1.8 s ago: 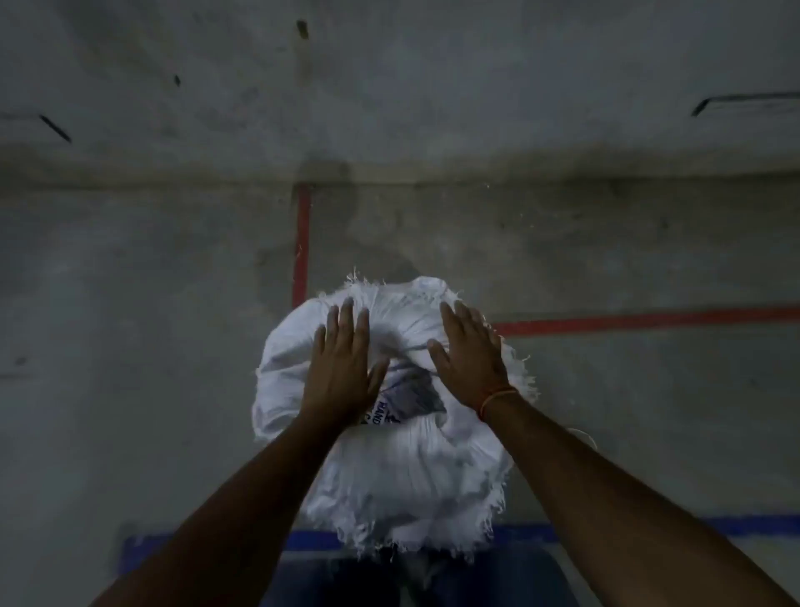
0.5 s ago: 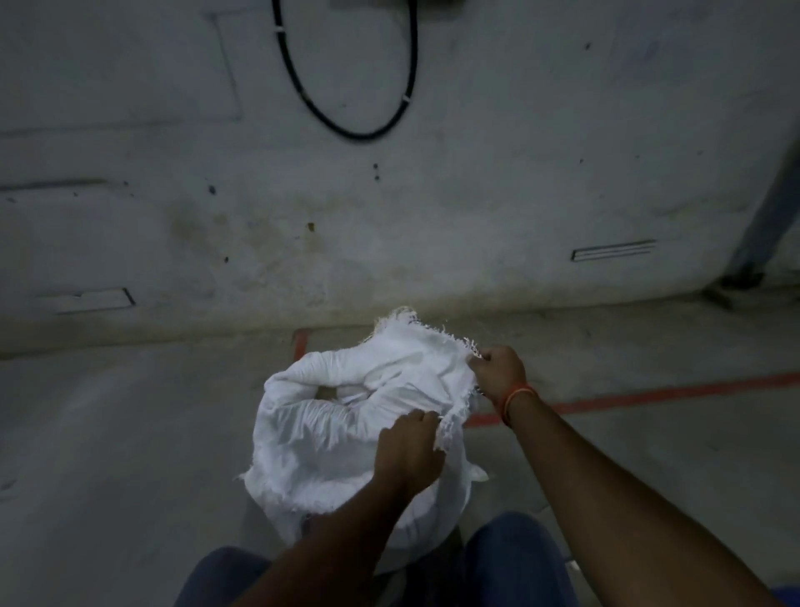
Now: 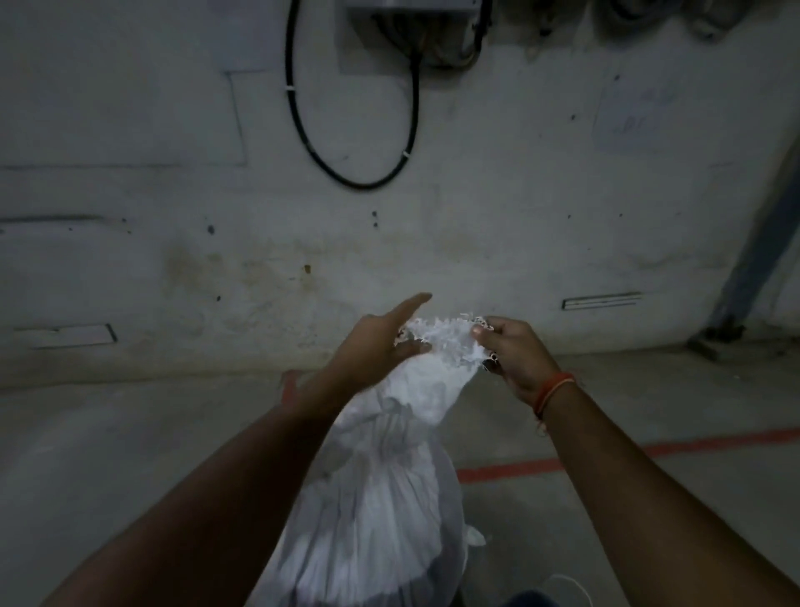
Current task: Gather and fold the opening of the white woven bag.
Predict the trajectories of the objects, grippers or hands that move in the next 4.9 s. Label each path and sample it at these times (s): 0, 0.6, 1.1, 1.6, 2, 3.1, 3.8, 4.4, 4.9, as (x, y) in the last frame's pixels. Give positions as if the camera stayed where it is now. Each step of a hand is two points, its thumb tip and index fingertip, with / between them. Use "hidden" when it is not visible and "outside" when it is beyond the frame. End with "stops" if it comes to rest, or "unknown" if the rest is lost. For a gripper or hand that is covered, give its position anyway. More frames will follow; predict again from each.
white woven bag: (375, 482) (373, 443) (370, 442) (374, 450) (373, 451) (363, 438) (359, 416) (349, 406) (346, 416)
left hand: (427, 344)/(426, 293) (391, 299)/(380, 318) (404, 355)/(381, 295) (381, 332)/(379, 328) (391, 351)/(397, 331) (358, 366)/(350, 342) (380, 314)/(383, 324) (366, 342)/(348, 311) (333, 375)/(329, 352)
right hand: (472, 330)/(463, 336) (441, 341)/(444, 317) (445, 337)/(433, 323) (444, 336)/(439, 326) (454, 307)/(444, 304) (446, 319)/(427, 321) (422, 315)/(415, 316) (405, 338)/(399, 327) (405, 346)/(399, 336)

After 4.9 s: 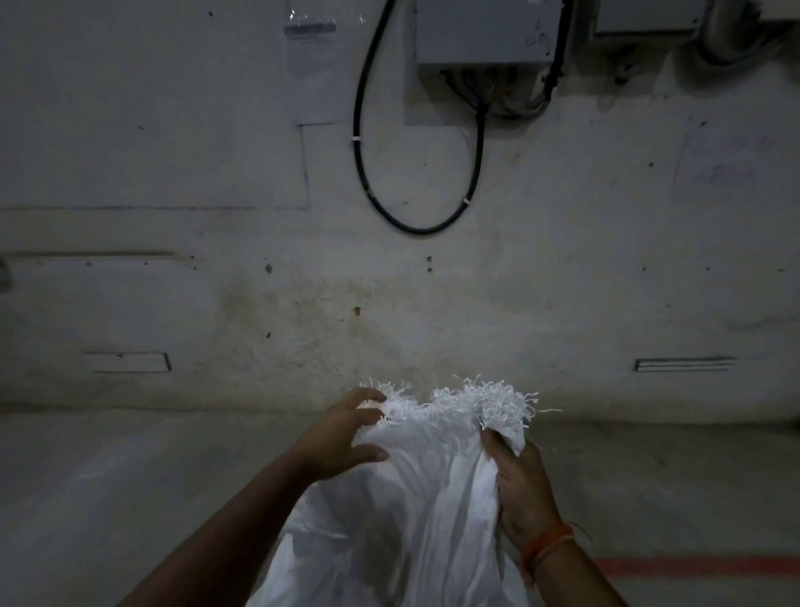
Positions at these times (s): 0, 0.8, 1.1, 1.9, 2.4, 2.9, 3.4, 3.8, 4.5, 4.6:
white woven bag: (406, 513) (404, 504) (406, 516) (413, 531) (415, 543) (405, 588) (410, 594) (403, 594) (397, 581) (402, 575)
left hand: (392, 456)/(386, 424) (436, 414)/(408, 416) (447, 431)/(445, 416) (415, 463)/(391, 450) (431, 450)/(425, 448) (396, 534)/(393, 483) (425, 487)/(416, 472) (435, 480)/(434, 469) (339, 468)/(335, 455) (339, 465)/(335, 461)
right hand: (481, 430)/(474, 418) (463, 420)/(462, 409) (439, 446)/(444, 422) (473, 479)/(467, 453) (424, 472)/(434, 431) (443, 527)/(448, 479) (460, 503)/(457, 478) (427, 506)/(438, 465) (438, 512)/(442, 482) (443, 521)/(443, 489)

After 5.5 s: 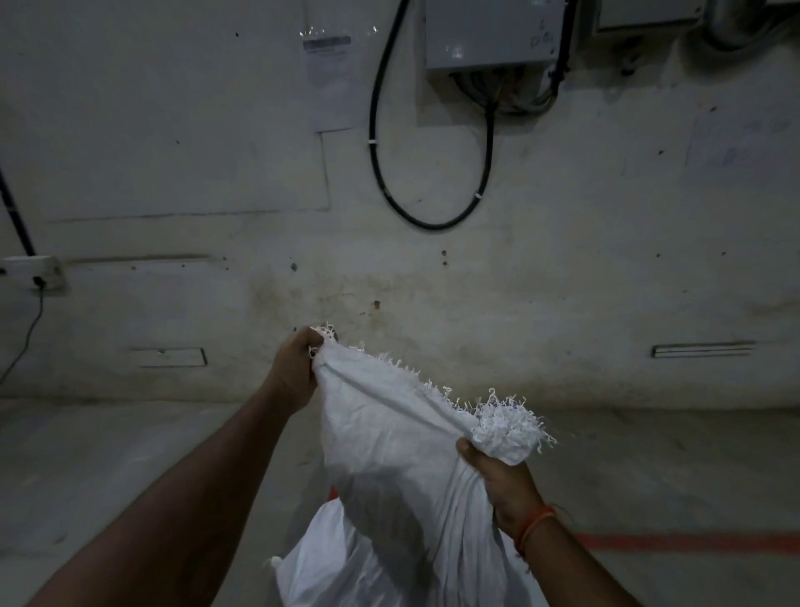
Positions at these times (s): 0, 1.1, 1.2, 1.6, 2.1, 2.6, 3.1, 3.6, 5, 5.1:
white woven bag: (406, 488) (431, 496) (433, 496) (431, 510) (429, 528) (428, 557) (428, 555) (425, 546) (416, 563) (416, 565)
left hand: (330, 340)/(328, 343) (435, 375)/(439, 378) (445, 382)/(455, 379) (455, 497)/(455, 444) (439, 443)/(435, 437) (456, 449)/(450, 434) (453, 545)/(428, 470) (444, 493)/(425, 478) (437, 493)/(435, 508) (435, 490)/(431, 495)
right hand: (458, 447)/(462, 431) (446, 425)/(462, 397) (437, 420)/(454, 394) (434, 401)/(441, 389) (435, 433)/(459, 404) (421, 496)/(431, 467) (429, 468)/(425, 466) (417, 464)/(414, 472) (446, 576)/(435, 516) (445, 575)/(436, 514)

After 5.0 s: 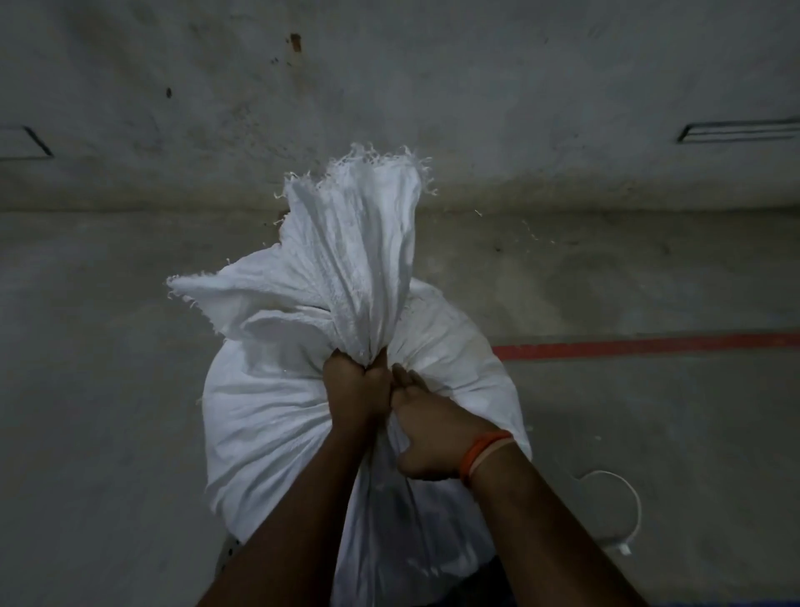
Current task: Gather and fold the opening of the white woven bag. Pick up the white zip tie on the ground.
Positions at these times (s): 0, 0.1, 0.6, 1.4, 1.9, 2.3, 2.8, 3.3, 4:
white woven bag: (362, 407) (363, 407) (360, 405) (366, 403) (364, 407) (359, 402) (403, 378) stops
white zip tie: (632, 491) (632, 491) (632, 491) (632, 491) (632, 491) (632, 491) (632, 491) (642, 485) (609, 344)
small black pen-like tool: (609, 542) (609, 542) (609, 542) (609, 542) (609, 542) (609, 542) (609, 542) (600, 547) (631, 449)
left hand: (387, 342)/(384, 362) (384, 337)/(378, 342) (371, 334)/(369, 338) (385, 334)/(384, 334) (400, 355)/(343, 333) (487, 377)/(486, 354) (613, 459)/(623, 452) (592, 491)/(593, 482) (628, 402)/(630, 409)
right hand: (398, 452)/(385, 370) (396, 450)/(386, 367) (394, 443)/(382, 365) (365, 375)/(379, 341) (360, 398)/(385, 351) (480, 378)/(485, 346) (658, 486)/(650, 473) (593, 544)/(610, 540) (605, 445)/(609, 430)

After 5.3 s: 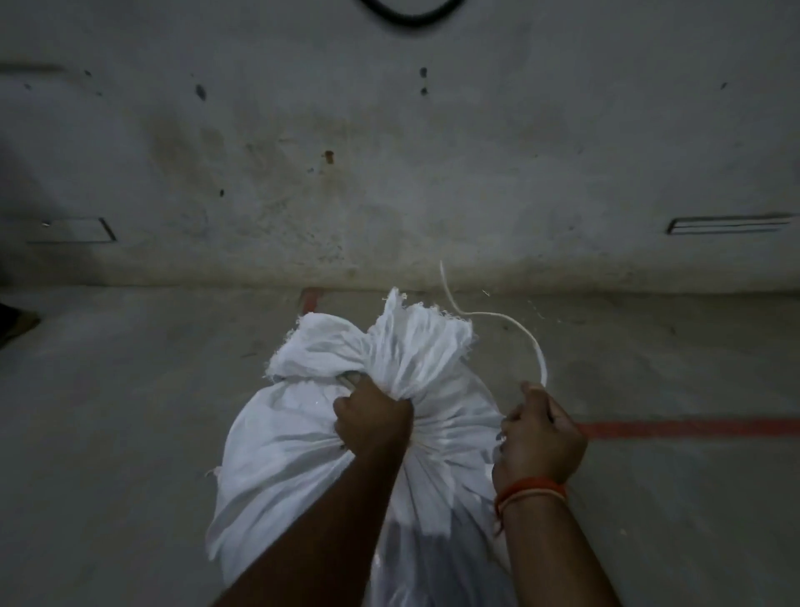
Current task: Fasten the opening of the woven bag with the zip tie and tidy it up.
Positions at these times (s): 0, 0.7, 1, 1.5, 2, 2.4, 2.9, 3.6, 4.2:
white woven bag: (369, 457) (378, 437) (383, 444) (375, 451) (380, 469) (379, 474) (368, 488) stops
white zip tie: (510, 319) (435, 451) (322, 351) hidden hidden hidden (352, 467) (353, 448) (362, 450)
left hand: (409, 395)/(365, 388) (386, 374)/(389, 375) (389, 384)/(370, 343) (398, 405)/(373, 382) (341, 438)/(347, 426) (346, 460)/(342, 482) (371, 486)/(380, 504) (327, 433)/(353, 439) (337, 434)/(361, 444)
right hand: (527, 389)/(507, 393) (462, 387)/(464, 374) (394, 399)/(397, 387) (396, 427)/(390, 417) (396, 409)/(394, 402) (386, 419)/(391, 407) (409, 505)/(410, 476) (400, 491)/(397, 489) (405, 491)/(385, 480)

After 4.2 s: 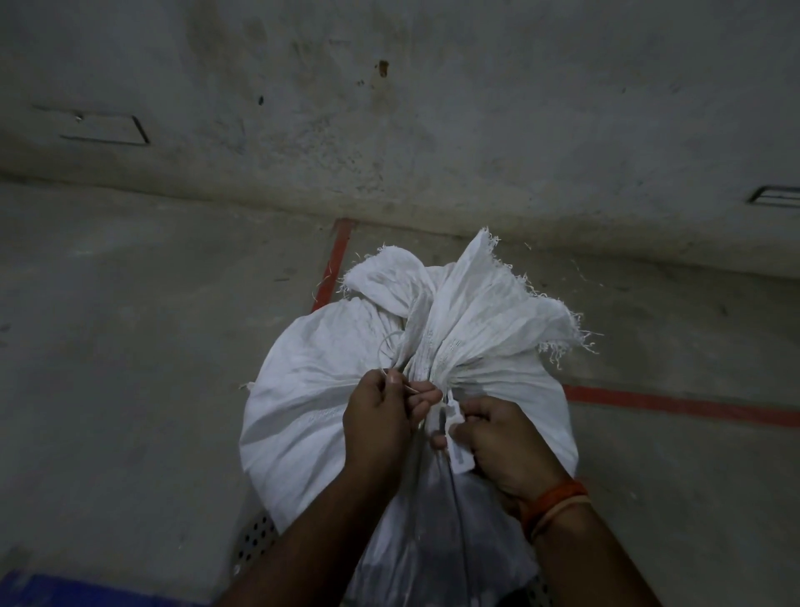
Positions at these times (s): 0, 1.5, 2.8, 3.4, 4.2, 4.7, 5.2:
white zip tie: (412, 389) (434, 387) (416, 392) (421, 384) (425, 386) (423, 380) (421, 380)
left hand: (391, 370)/(413, 383) (431, 387)/(438, 389) (387, 388)/(393, 398) (401, 389)/(417, 372) (408, 389)/(420, 370) (408, 391)/(416, 363) (406, 388)/(420, 375)
right hand: (454, 435)/(435, 422) (444, 403)/(440, 398) (462, 437)/(452, 445) (452, 443)/(417, 406) (440, 404)/(439, 407) (419, 393)/(434, 401) (422, 392)/(429, 403)

